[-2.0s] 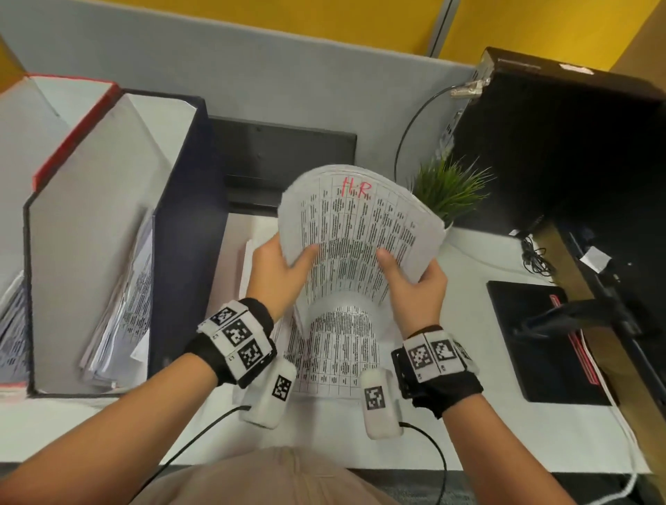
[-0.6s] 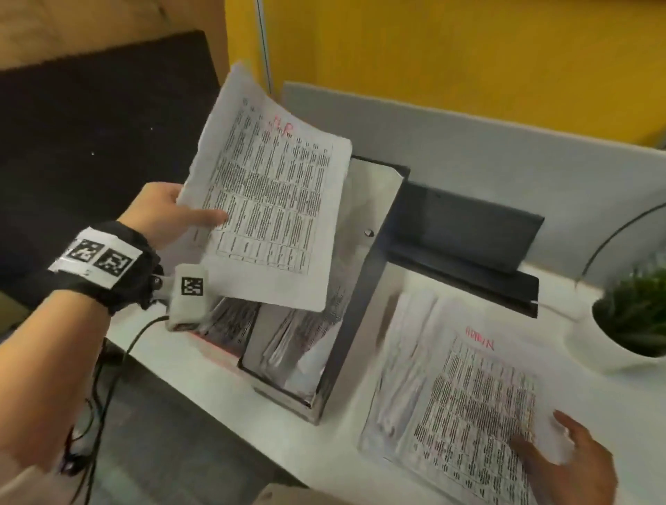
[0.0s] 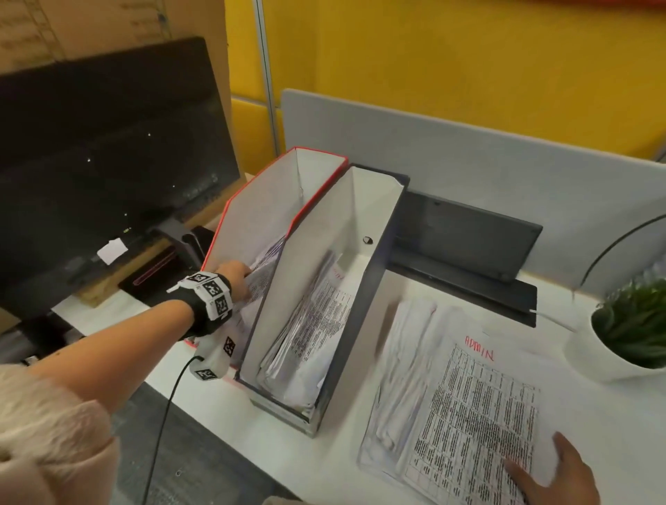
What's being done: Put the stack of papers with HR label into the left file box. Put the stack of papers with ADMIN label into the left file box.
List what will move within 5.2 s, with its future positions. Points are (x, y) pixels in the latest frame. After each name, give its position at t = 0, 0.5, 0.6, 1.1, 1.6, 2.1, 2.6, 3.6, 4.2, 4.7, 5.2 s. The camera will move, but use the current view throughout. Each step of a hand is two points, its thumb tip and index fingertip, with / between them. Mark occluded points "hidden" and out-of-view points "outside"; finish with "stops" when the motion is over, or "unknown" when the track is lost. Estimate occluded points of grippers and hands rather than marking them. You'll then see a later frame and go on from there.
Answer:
stack of papers labeled HR: (260, 271) (266, 305) (266, 305) (266, 305) (266, 305) (266, 305) (266, 305) (266, 305) hidden hidden hidden
stack of papers labeled ADMIN: (477, 419) (477, 419) (477, 419) (477, 419) (480, 431) (490, 444) (481, 447) (493, 445) (488, 448) (492, 444) (496, 438)
left hand: (251, 291)/(248, 279) (278, 214)/(284, 205) (323, 193)/(329, 186) (439, 379)/(420, 378) (437, 359)/(442, 360) (419, 358)/(435, 371) (439, 372)/(428, 372) (435, 360)/(448, 369) (440, 365)/(432, 369) (447, 352)/(438, 361) (436, 360)/(446, 368)
right hand: (494, 466)/(551, 442) (498, 468)/(557, 443) (499, 466)/(557, 442) (495, 461)/(548, 438) (492, 460)/(539, 423) (532, 452)/(549, 460) (523, 458)/(536, 468) (544, 467)/(558, 473) (534, 457)/(560, 477) (529, 447)/(548, 447) (536, 448)/(556, 457)

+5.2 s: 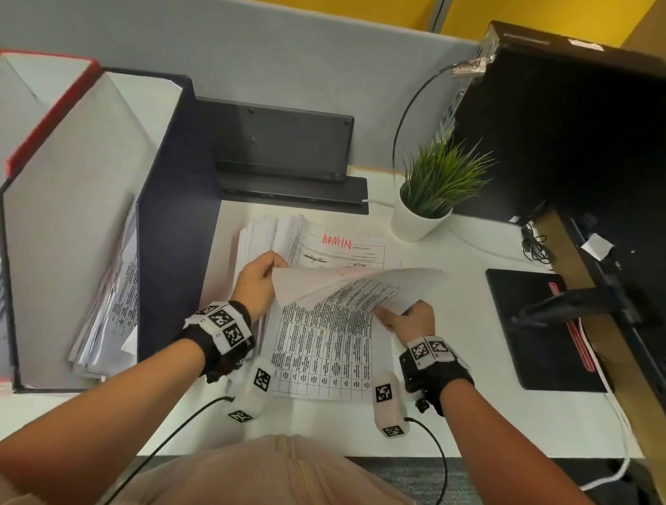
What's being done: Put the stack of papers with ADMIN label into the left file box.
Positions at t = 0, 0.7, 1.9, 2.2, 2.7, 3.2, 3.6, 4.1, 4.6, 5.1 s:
stack of papers labeled ADMIN: (328, 318) (330, 329) (330, 328) (331, 329) (333, 328) (336, 315) (351, 263) (349, 245) (340, 225) (124, 119)
left hand: (280, 272)/(286, 276) (292, 280)/(274, 280) (264, 268)/(279, 273) (293, 282)/(274, 287) (284, 271)/(293, 265) (275, 273)/(287, 277) (307, 260)/(304, 234) (305, 238)/(303, 217) (297, 253)/(296, 244) (80, 139)/(74, 134)
right hand: (373, 310)/(387, 310) (386, 323)/(382, 320) (389, 315)/(392, 313) (390, 319)/(393, 324) (392, 308)/(391, 314) (376, 298)/(388, 308) (395, 257)/(402, 244) (388, 239)/(400, 225) (371, 258)/(382, 241) (346, 277)/(359, 252)

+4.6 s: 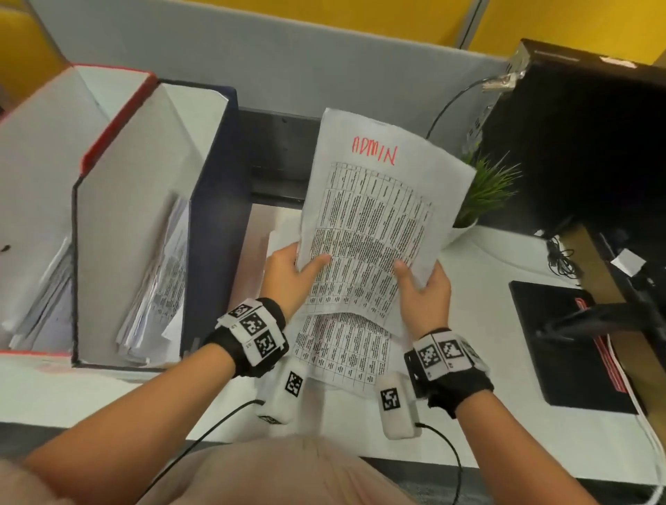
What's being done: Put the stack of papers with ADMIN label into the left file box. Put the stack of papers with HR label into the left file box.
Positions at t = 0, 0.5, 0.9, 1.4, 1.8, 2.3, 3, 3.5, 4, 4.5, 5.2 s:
stack of papers labeled ADMIN: (369, 229) (196, 124) (142, 186) (181, 269) (168, 268) (156, 285) stops
stack of papers labeled HR: (341, 349) (341, 349) (341, 349) (341, 349) (341, 349) (341, 349) (341, 349) (347, 322) (350, 327) (351, 322) (353, 332)
left hand: (328, 254)/(326, 245) (155, 141)/(148, 136) (111, 205)/(72, 182) (155, 277)/(156, 280) (167, 218)/(155, 207) (303, 244)/(309, 239) (306, 278)/(297, 295) (302, 281)/(311, 280) (317, 280)/(303, 284) (305, 267)/(309, 265) (295, 265)/(299, 272)
right hand: (398, 262)/(409, 246) (373, 279)/(386, 256) (376, 336)/(409, 308) (378, 340)/(417, 309) (378, 341)/(418, 309) (373, 340)/(414, 307) (368, 342)/(397, 292) (391, 316)/(404, 303) (396, 328)/(402, 328) (388, 317)/(405, 317) (408, 331)/(408, 330)

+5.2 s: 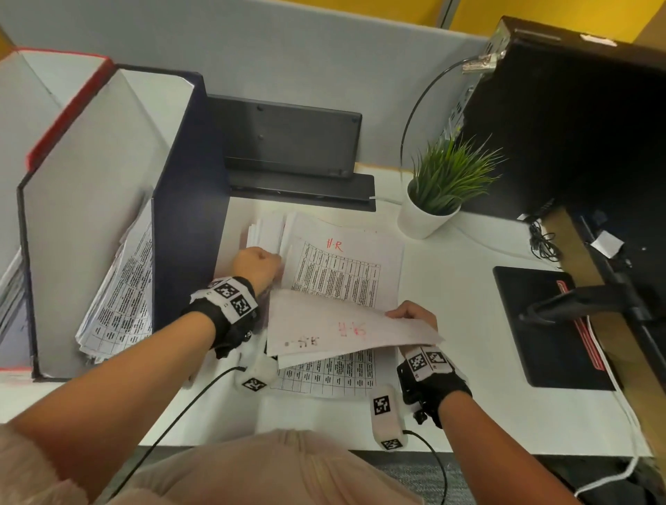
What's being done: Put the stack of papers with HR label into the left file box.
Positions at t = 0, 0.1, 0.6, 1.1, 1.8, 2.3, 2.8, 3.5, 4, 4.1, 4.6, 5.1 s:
stack of papers labeled HR: (333, 331) (333, 331) (332, 327) (334, 320) (333, 324) (333, 326) (337, 322) (336, 330) (340, 334) (341, 333) (339, 320) (356, 279)
left hand: (276, 261)/(280, 267) (295, 271)/(286, 277) (289, 274)/(282, 285) (281, 272)/(287, 273) (298, 272)/(285, 279) (288, 274)/(282, 285) (285, 279)/(291, 278) (304, 282)/(276, 286) (294, 277)/(285, 286) (290, 272)/(283, 289) (280, 283)/(290, 279) (323, 272)/(319, 250)
right hand: (394, 322)/(393, 321) (390, 324)/(391, 324) (379, 313)/(396, 319) (376, 306)/(400, 294) (376, 311)/(392, 317) (380, 309)/(402, 318) (378, 311)/(396, 303) (391, 322)/(391, 319) (395, 318)/(396, 318) (397, 317)/(398, 315) (385, 311)/(404, 294) (404, 264)/(406, 253)

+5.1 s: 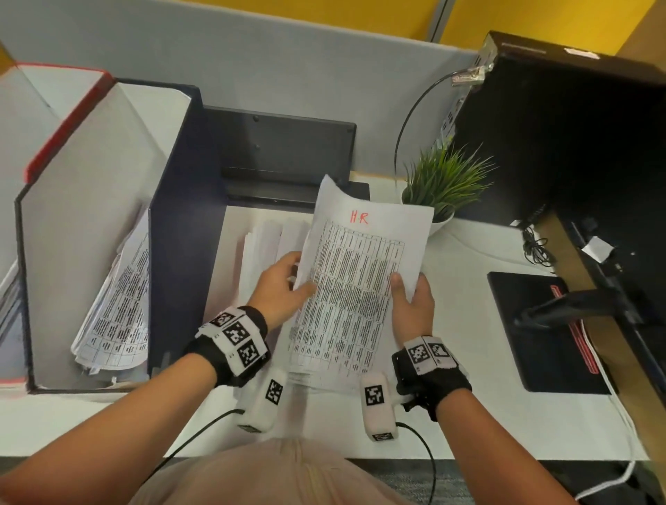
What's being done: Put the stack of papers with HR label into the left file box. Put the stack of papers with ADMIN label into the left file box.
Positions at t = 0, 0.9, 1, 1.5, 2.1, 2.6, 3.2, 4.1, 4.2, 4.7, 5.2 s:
stack of papers labeled HR: (352, 286) (341, 249) (338, 240) (87, 94) outside (12, 246) (8, 275) (3, 319) stops
left hand: (319, 279)/(315, 258) (305, 265)/(301, 250) (301, 259)/(297, 245) (96, 134)/(95, 136) outside (26, 258)/(25, 261) (17, 153)/(31, 137) (280, 292)/(269, 304) (279, 288)/(272, 310) (269, 291)/(277, 291) (269, 285)/(272, 290)
right hand: (399, 271)/(401, 260) (368, 270)/(380, 253) (369, 262)/(379, 245) (331, 250)/(346, 222) (361, 335)/(393, 305) (359, 331)/(398, 303) (359, 329)/(396, 303) (352, 333)/(386, 300) (353, 333)/(386, 297) (367, 316)/(392, 294) (372, 323)/(380, 323)

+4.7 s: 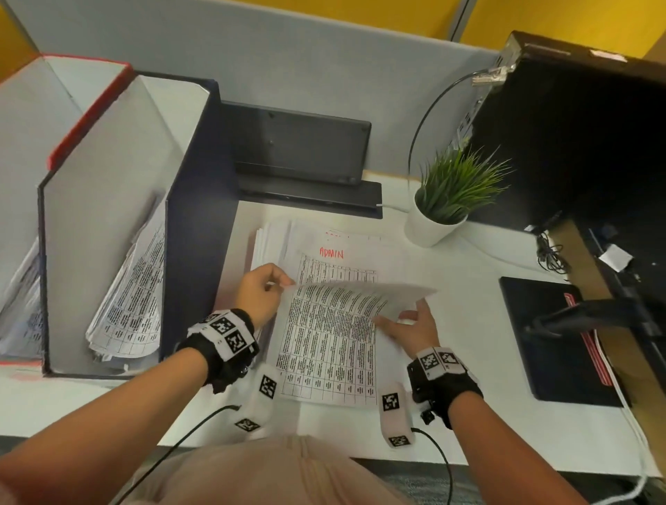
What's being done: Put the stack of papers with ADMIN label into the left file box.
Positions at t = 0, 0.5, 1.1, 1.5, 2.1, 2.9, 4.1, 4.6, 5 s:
left hand: (279, 286)/(288, 287) (279, 281)/(282, 286) (274, 280)/(275, 290) (273, 255)/(287, 259) (291, 278)/(278, 287) (279, 267)/(292, 266) (287, 275)/(285, 284) (276, 280)/(284, 280) (276, 267)/(290, 270)
right hand: (375, 316)/(402, 295) (380, 324)/(389, 324) (374, 320)/(385, 324) (372, 311)/(389, 312) (389, 324)/(396, 328) (381, 317)/(395, 316) (390, 316)/(397, 319) (380, 317)/(404, 306) (379, 314)/(385, 315)

